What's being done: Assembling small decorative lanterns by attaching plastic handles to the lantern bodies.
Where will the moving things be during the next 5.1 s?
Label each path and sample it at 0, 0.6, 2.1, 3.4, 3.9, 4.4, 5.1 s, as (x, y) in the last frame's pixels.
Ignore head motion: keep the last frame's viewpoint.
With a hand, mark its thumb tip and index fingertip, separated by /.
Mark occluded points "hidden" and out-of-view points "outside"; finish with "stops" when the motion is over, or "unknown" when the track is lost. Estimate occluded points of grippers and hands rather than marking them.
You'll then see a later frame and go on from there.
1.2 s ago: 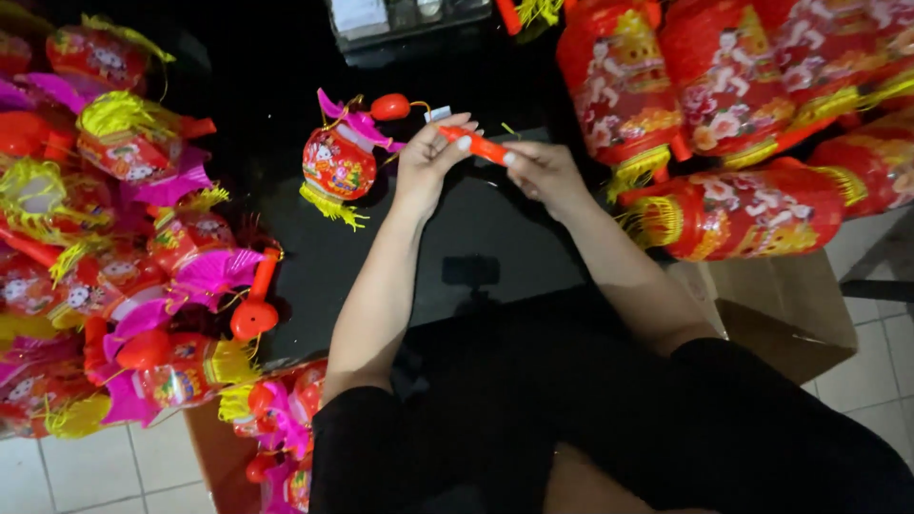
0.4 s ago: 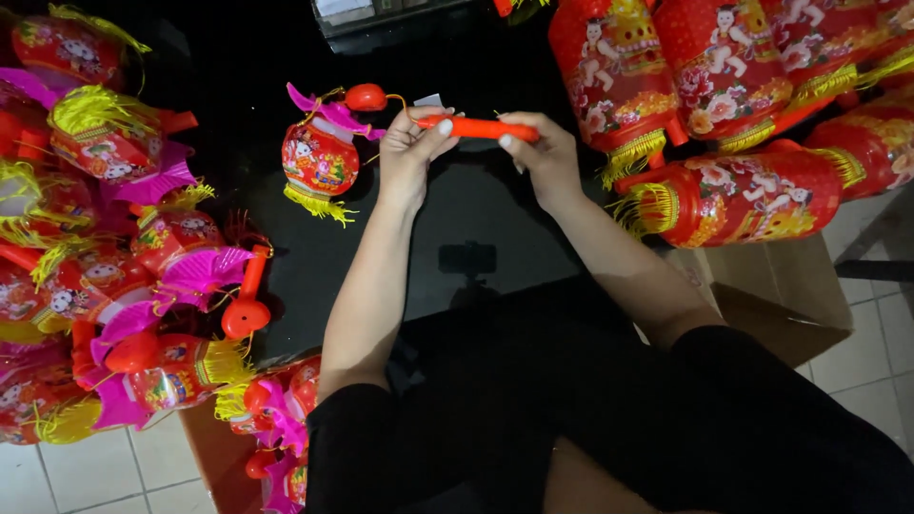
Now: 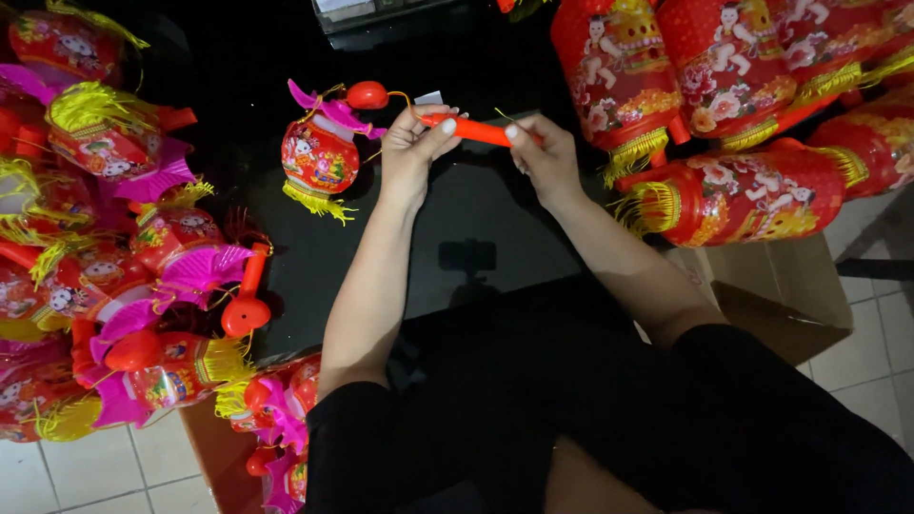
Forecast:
red plastic handle tube: (483, 133) (487, 130) (479, 146) (444, 140) (477, 117) (490, 88) (429, 124)
red handle cap on yellow cord: (427, 120) (424, 116) (418, 112) (411, 125) (410, 124) (419, 118) (384, 101)
blue and white battery: hidden hidden (439, 116) (423, 139) (451, 114) (459, 118) hidden
left hand: (450, 125)/(445, 110) (445, 120)/(441, 107) (421, 107)/(431, 105) (399, 110)/(422, 97) (396, 103)/(415, 104) (411, 104)/(431, 83) (363, 97)/(377, 84)
right hand: (510, 131)/(508, 139) (506, 139)/(503, 127) (485, 161)/(490, 155) (428, 166)/(430, 127) (447, 123)/(450, 108) (462, 93)/(481, 50) (433, 141)/(436, 133)

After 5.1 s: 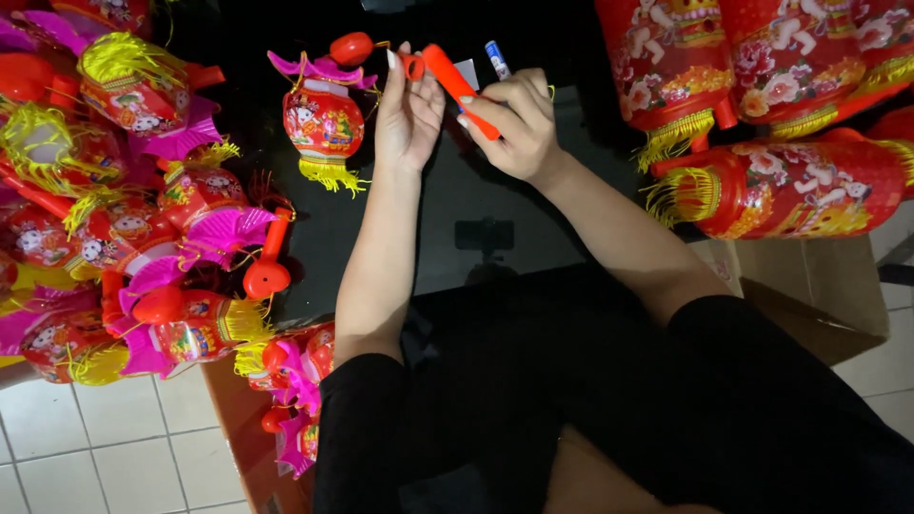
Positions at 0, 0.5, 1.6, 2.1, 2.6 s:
left hand: (392, 61)/(407, 48) (394, 61)/(402, 47) (410, 66)/(408, 40) stops
right hand: (463, 110)/(467, 102) (454, 116)/(462, 113) (460, 115)/(471, 89) (465, 107)/(468, 100) (462, 100)/(473, 84)

